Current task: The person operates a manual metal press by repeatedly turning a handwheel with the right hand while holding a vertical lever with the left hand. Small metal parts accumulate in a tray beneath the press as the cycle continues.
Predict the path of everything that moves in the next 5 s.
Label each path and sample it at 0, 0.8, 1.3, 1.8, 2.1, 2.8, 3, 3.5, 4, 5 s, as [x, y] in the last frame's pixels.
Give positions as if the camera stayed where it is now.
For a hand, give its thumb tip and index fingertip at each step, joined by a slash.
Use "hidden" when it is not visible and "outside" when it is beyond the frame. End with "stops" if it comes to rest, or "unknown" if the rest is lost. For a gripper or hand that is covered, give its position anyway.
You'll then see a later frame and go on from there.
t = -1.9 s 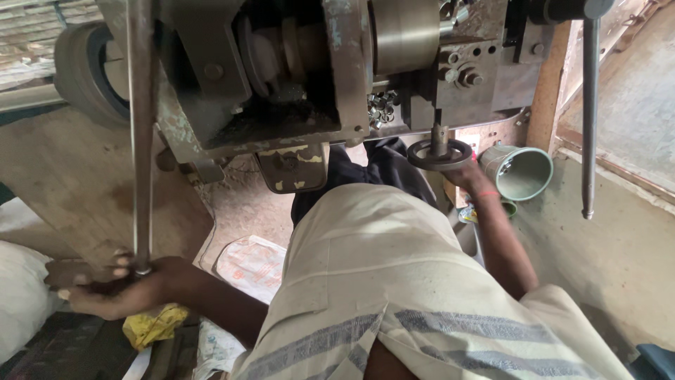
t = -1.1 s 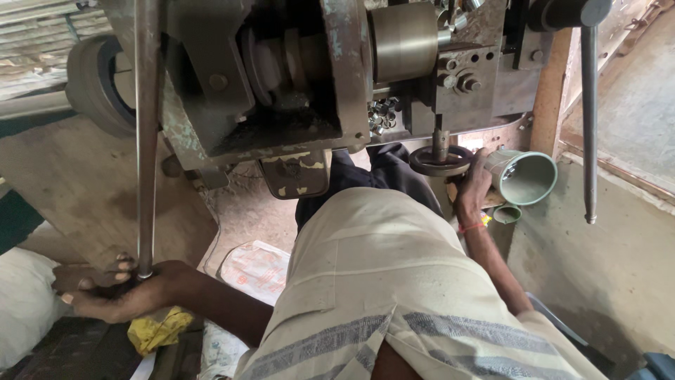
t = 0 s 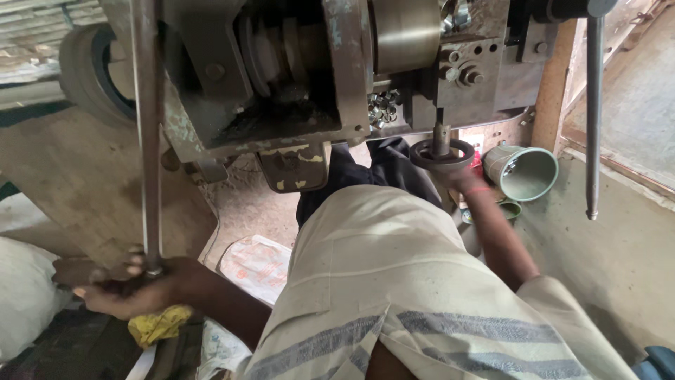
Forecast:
left hand: [123, 272]/[82, 292] [117, 271]/[79, 291] [109, 269]/[70, 294] [108, 275]/[72, 292] [111, 265]/[74, 292] [113, 272]/[87, 277] [80, 297]/[85, 269] [81, 298]/[97, 271] [133, 261]/[88, 286] [79, 297]/[73, 271]
right hand: [428, 163]/[416, 156] [442, 161]/[427, 169] [497, 141]/[461, 146] [422, 159]/[419, 156] [412, 179]/[415, 180] [441, 158]/[436, 157] [433, 168]/[424, 169] [498, 144]/[461, 145] [419, 157]/[419, 158] [446, 161]/[440, 154]

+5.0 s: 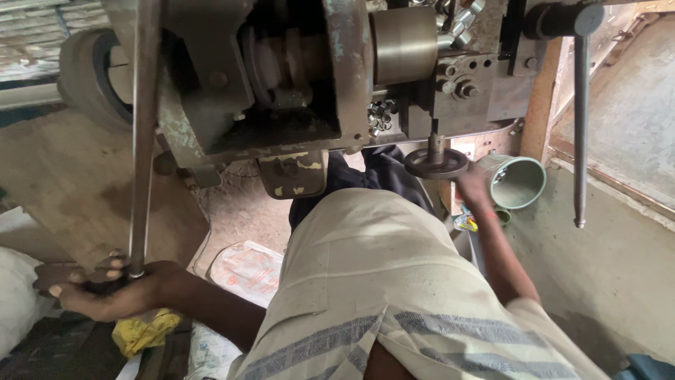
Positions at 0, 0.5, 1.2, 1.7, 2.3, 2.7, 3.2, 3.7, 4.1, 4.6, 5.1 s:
left hand: [70, 299]/[64, 273] [100, 276]/[57, 292] [113, 262]/[70, 291] [112, 275]/[78, 294] [96, 276]/[56, 288] [99, 271]/[58, 285] [109, 270]/[73, 292] [131, 266]/[90, 296] [104, 272]/[66, 286] [93, 281]/[50, 290] [104, 270]/[66, 296]
right hand: [440, 168]/[434, 162] [487, 159]/[452, 160] [443, 172]/[435, 167] [428, 168]/[416, 164] [442, 169]/[423, 176] [490, 151]/[457, 153] [425, 168]/[423, 159] [428, 170]/[418, 161] [449, 176]/[442, 172] [485, 153]/[452, 153] [469, 159]/[449, 167]

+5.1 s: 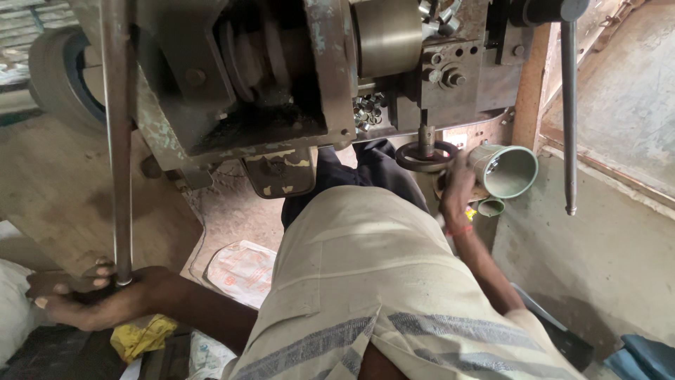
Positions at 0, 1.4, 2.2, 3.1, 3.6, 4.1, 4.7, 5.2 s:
left hand: [91, 277]/[51, 305] [92, 278]/[51, 303] [100, 270]/[52, 303] [90, 284]/[68, 294] [85, 288]/[47, 297] [97, 275]/[55, 301] [94, 277]/[55, 295] [108, 280]/[69, 298]
right hand: [460, 151]/[441, 160] [400, 173]/[397, 168] [479, 140]/[447, 152] [425, 163]/[413, 159] [414, 162]/[410, 153] [479, 148]/[448, 147] [392, 166]/[396, 162] [411, 166]/[394, 159]

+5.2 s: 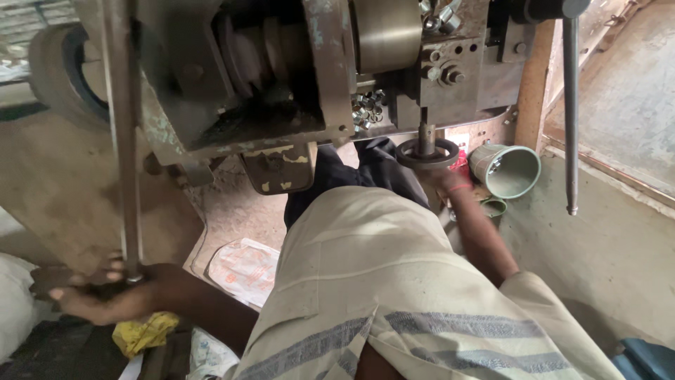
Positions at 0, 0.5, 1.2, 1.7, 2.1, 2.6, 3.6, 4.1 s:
left hand: [108, 279]/[68, 297] [86, 276]/[45, 295] [76, 299]/[42, 293] [59, 309]/[64, 272] [84, 286]/[50, 288] [61, 310]/[60, 277] [84, 289]/[57, 290] [90, 281]/[50, 292]
right hand: [412, 163]/[395, 157] [439, 166]/[433, 165] [480, 142]/[449, 142] [404, 165]/[405, 162] [408, 184]/[401, 175] [418, 173]/[414, 167] [478, 140]/[449, 149] [444, 154]/[435, 153]

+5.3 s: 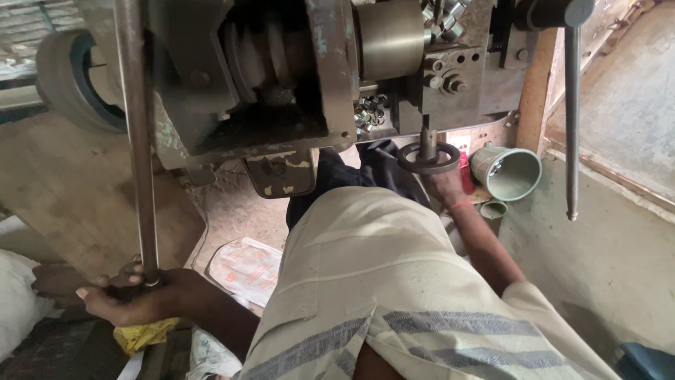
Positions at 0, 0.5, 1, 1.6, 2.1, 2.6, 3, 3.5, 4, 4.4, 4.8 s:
long steel lever: [140, 142] [144, 142] [128, 141] [128, 140] [126, 139] [123, 137] [138, 140] [127, 140] [129, 139] [126, 140] [132, 145]
left hand: [124, 270]/[87, 291] [99, 291]/[100, 276] [63, 304]/[61, 284] [93, 281]/[53, 295] [88, 276]/[47, 296] [99, 277]/[62, 298] [87, 304]/[88, 294] [100, 287]/[64, 291] [73, 304]/[61, 275] [76, 302]/[52, 291] [58, 308]/[79, 281]
right hand: [420, 166]/[415, 164] [409, 162]/[410, 157] [410, 179]/[402, 183] [461, 156]/[439, 157] [482, 146]/[462, 151] [443, 161]/[438, 160] [428, 165]/[416, 156] [448, 164]/[442, 153] [480, 152]/[451, 152] [480, 147]/[452, 154] [412, 171]/[416, 160]

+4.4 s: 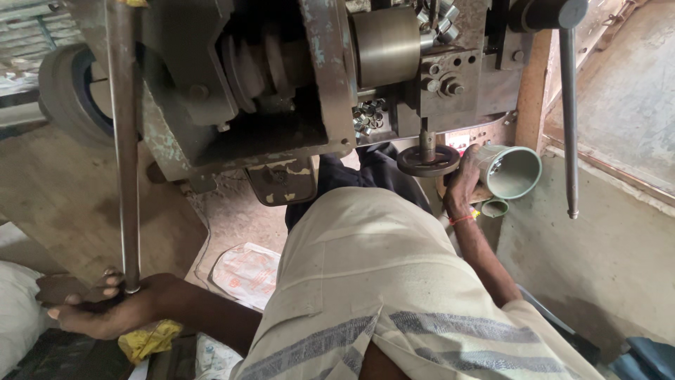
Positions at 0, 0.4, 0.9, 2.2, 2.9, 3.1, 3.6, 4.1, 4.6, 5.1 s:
left hand: [79, 311]/[54, 301] [61, 317]/[81, 290] [102, 281]/[68, 298] [91, 289]/[51, 308] [85, 302]/[58, 296] [100, 280]/[61, 302] [95, 287]/[55, 303] [74, 303]/[46, 297] [81, 294]/[45, 302] [94, 282]/[49, 306]
right hand: [477, 148]/[449, 155] [410, 173]/[414, 163] [410, 175]/[402, 162] [476, 146]/[448, 151] [416, 160]/[413, 155] [434, 177]/[425, 179] [406, 173]/[404, 168] [421, 171]/[412, 175] [476, 144]/[445, 152] [411, 162]/[411, 154]

